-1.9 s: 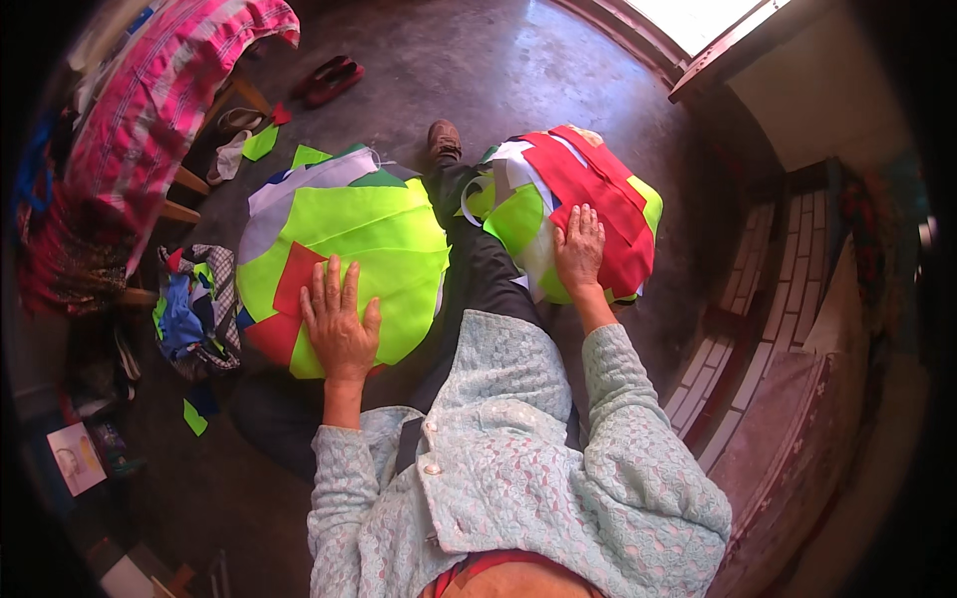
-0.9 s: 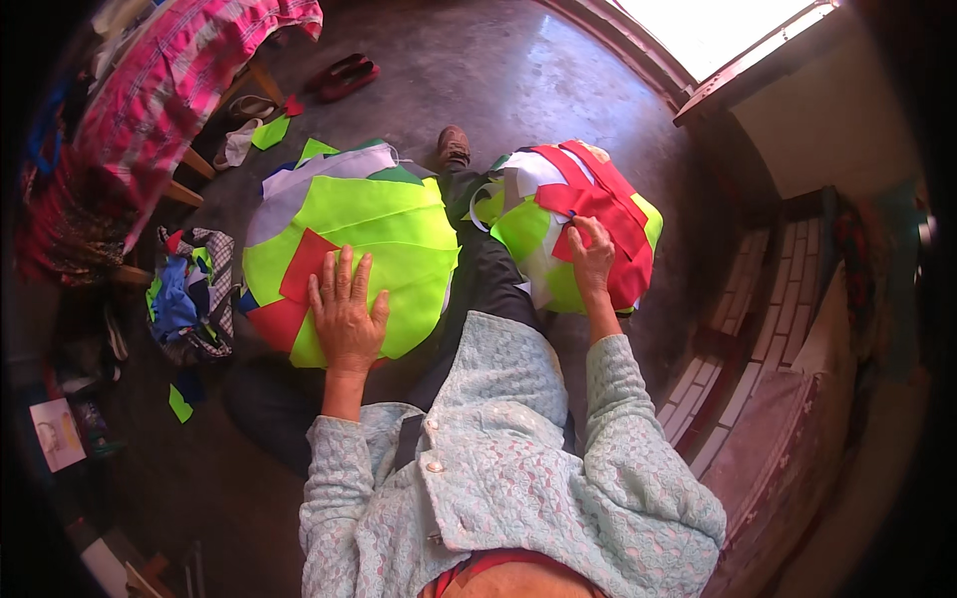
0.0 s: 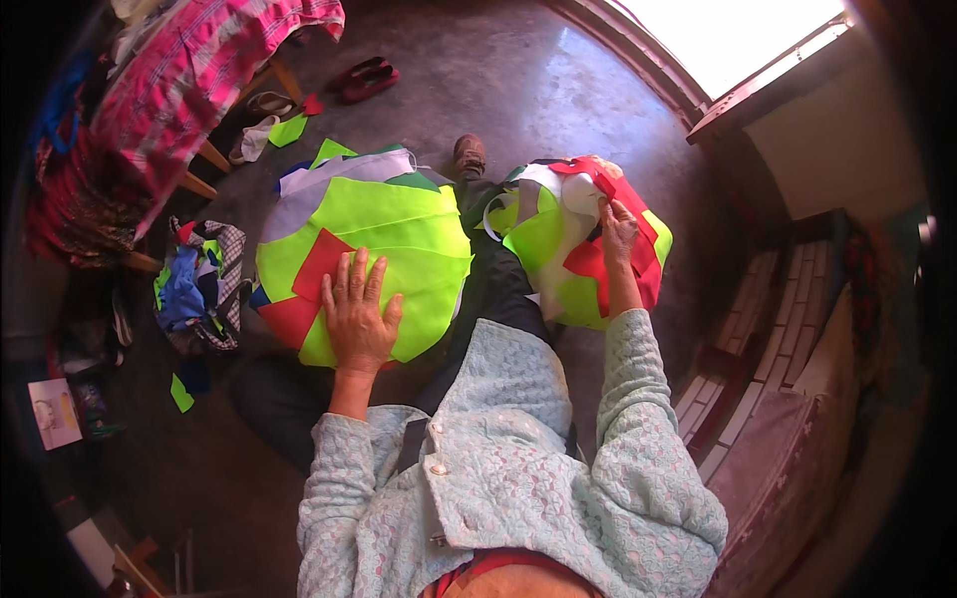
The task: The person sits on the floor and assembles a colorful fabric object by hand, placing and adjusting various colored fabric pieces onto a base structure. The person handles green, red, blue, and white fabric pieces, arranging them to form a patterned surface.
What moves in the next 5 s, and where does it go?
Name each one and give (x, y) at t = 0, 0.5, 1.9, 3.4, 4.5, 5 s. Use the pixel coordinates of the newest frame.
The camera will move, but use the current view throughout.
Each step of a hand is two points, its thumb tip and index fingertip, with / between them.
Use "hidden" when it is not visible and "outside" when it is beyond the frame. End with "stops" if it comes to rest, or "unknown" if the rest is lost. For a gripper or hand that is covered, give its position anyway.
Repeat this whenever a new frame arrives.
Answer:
wide red fabric strip: (616, 209) (600, 199) (555, 223) (489, 322) (356, 247) (346, 180)
right hand: (599, 198)/(599, 202) (588, 195)/(582, 203) (559, 234)/(560, 232) (521, 268)/(527, 256) (441, 194)/(441, 190) (413, 140)/(417, 140)

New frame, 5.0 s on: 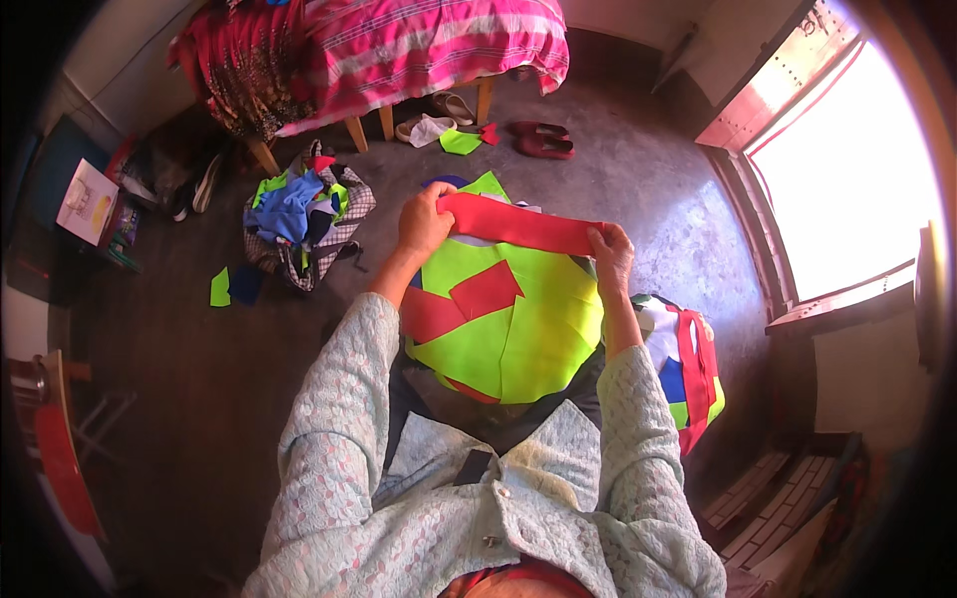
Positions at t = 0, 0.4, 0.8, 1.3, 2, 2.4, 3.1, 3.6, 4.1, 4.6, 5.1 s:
long red fabric strip: (691, 374) (691, 374) (691, 374) (691, 374) (687, 369) (687, 362) (729, 358) (682, 348) (556, 348) (494, 361) (494, 353)
left hand: (445, 214)/(449, 192) (488, 229)/(488, 195) (498, 264)/(508, 227) unknown
right hand: (590, 229)/(590, 230) (561, 248)/(578, 215) (526, 266)/(537, 227) (553, 285)/(564, 257) (670, 381)/(684, 376) (671, 369)/(682, 369) (744, 354)/(745, 348) (718, 336)/(717, 326) (576, 368)/(583, 360) (543, 380)/(549, 370) (528, 380)/(536, 377)

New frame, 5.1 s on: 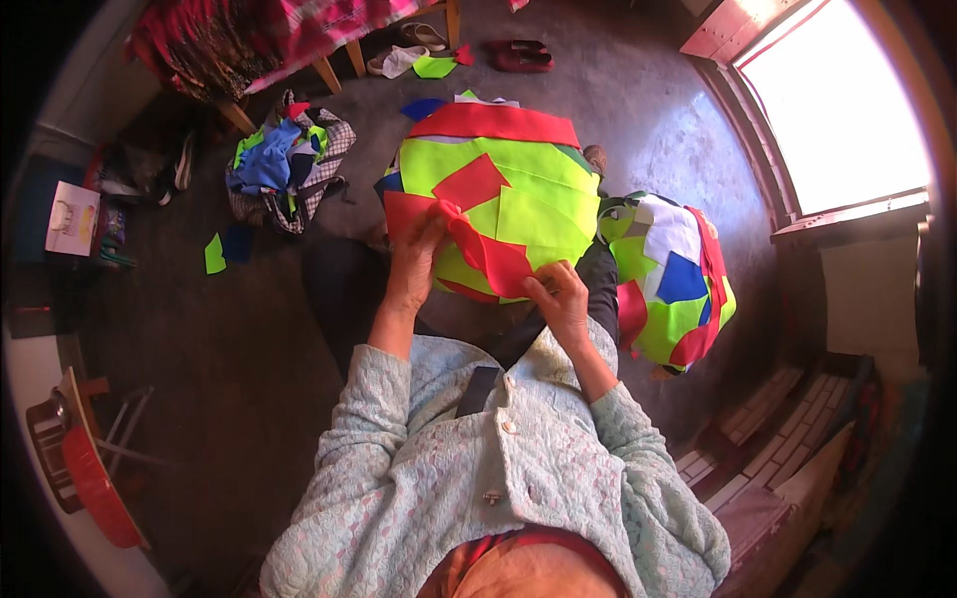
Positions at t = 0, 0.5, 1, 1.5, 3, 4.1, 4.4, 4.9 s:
long red fabric strip: (487, 251) (520, 199) (504, 154) (501, 153) stops
narrow red fabric strip: (713, 272) (713, 272) (713, 272) (713, 272) (713, 272) (711, 268) (721, 259) (662, 253)
left hand: (444, 217)/(452, 209) (445, 201)/(443, 201) (413, 155)/(410, 147) (408, 141)/(398, 121) (478, 162)/(469, 134) (487, 179)/(486, 144) (491, 180)/(489, 144) (509, 181)/(497, 139)
right hand: (528, 280)/(536, 277) (628, 191)/(631, 194) (614, 159)/(614, 167) (601, 167)/(615, 148) (515, 192)/(527, 153) (704, 268)/(707, 268) (730, 259)/(732, 258) (671, 270)/(670, 259)

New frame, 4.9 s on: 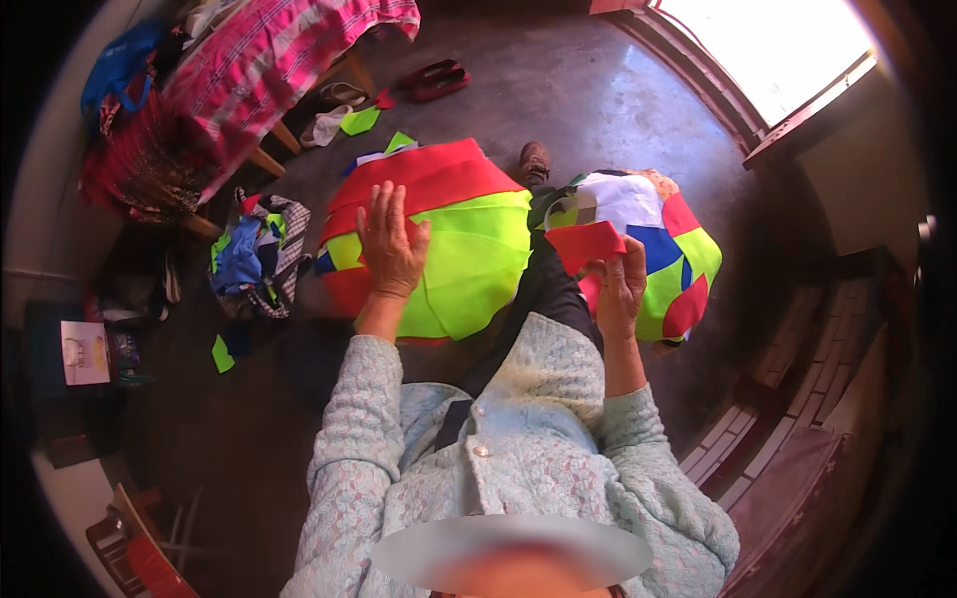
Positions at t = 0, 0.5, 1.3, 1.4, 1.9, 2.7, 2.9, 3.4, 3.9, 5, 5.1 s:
narrow red fabric strip: (588, 244) (492, 273) (425, 226) (420, 226) (410, 230) (420, 225) stops
left hand: (427, 223)/(401, 189) (461, 270)/(467, 243) (374, 238)/(369, 229) (361, 240)/(354, 230) (347, 252)/(338, 239) (334, 246)/(329, 237) (354, 248)/(333, 233) (350, 251)/(339, 243) (334, 245)/(330, 245) (324, 247)/(331, 251) (325, 246)/(332, 252)
right hand: (615, 253)/(612, 241) (530, 282)/(525, 266) (491, 233)/(486, 216) (487, 239)/(484, 220) (497, 208)/(517, 182) (531, 190)/(532, 195) (536, 188)/(538, 194) stops

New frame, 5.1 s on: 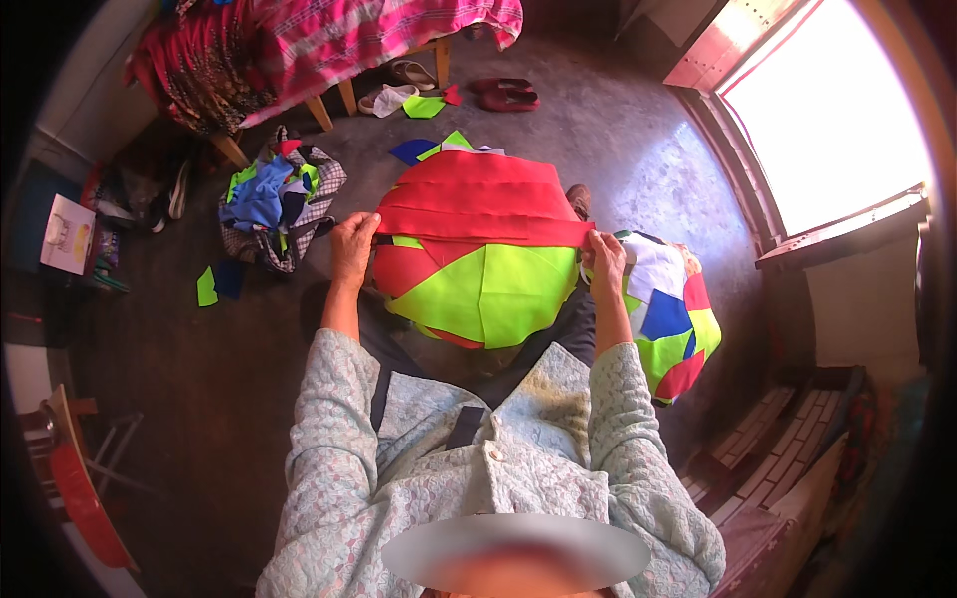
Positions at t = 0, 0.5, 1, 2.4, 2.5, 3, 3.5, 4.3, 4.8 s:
small red fabric patch: (679, 378) (679, 378) (679, 378) (679, 378) (679, 378) (679, 378) (682, 369) (685, 374) (691, 336)
left hand: (377, 214)/(380, 222) (382, 215)/(380, 222) (369, 209)/(371, 212) (435, 251)/(433, 214) (469, 259)/(467, 221) (481, 267)/(479, 224) (479, 268)/(478, 224) unknown
right hand: (593, 229)/(590, 235) (590, 238)/(587, 244) (615, 224)/(612, 231) (506, 259)/(519, 216) (506, 258)/(519, 215) (509, 262)/(521, 220) (679, 357)/(705, 366) (685, 368)/(685, 368) (708, 353)/(705, 334)

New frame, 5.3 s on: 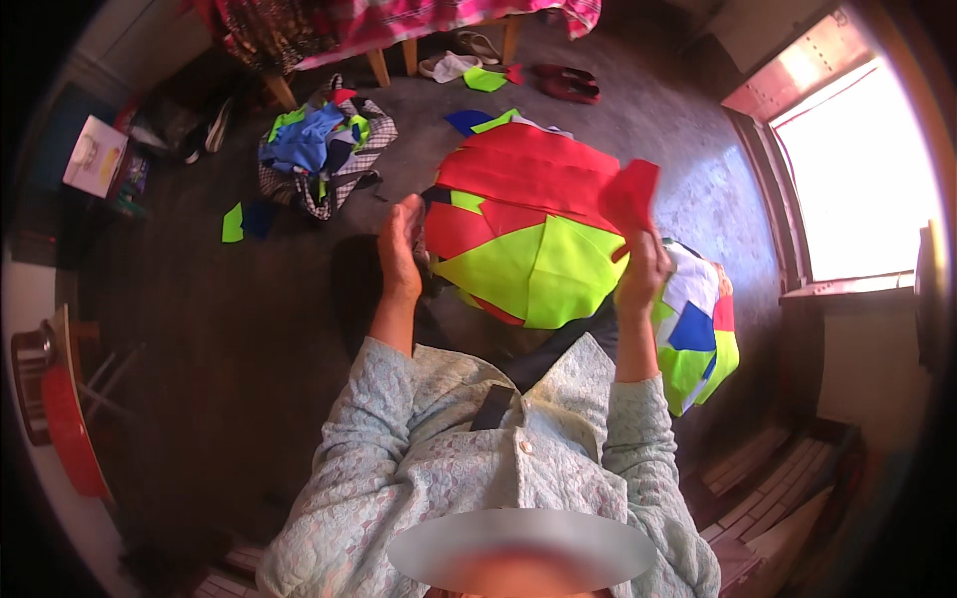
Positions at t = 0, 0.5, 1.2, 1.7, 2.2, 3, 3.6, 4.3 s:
small red fabric patch: (631, 202) (468, 235) (474, 232) (493, 243) (494, 245) (504, 232) (483, 217) (483, 217)
left hand: (392, 206)/(412, 195) (426, 209)/(427, 203) (413, 214)/(408, 204) (471, 227)/(472, 212) (487, 226)/(491, 216) (497, 216)/(502, 204) (521, 226)/(522, 192) (516, 226)/(518, 193)
right hand: (632, 239)/(636, 216) (462, 272)/(459, 219) (482, 275)/(484, 228) (647, 312)/(643, 301) (621, 310)/(614, 304) (616, 306)/(608, 302) (608, 304)/(602, 300) (713, 333)/(724, 331)

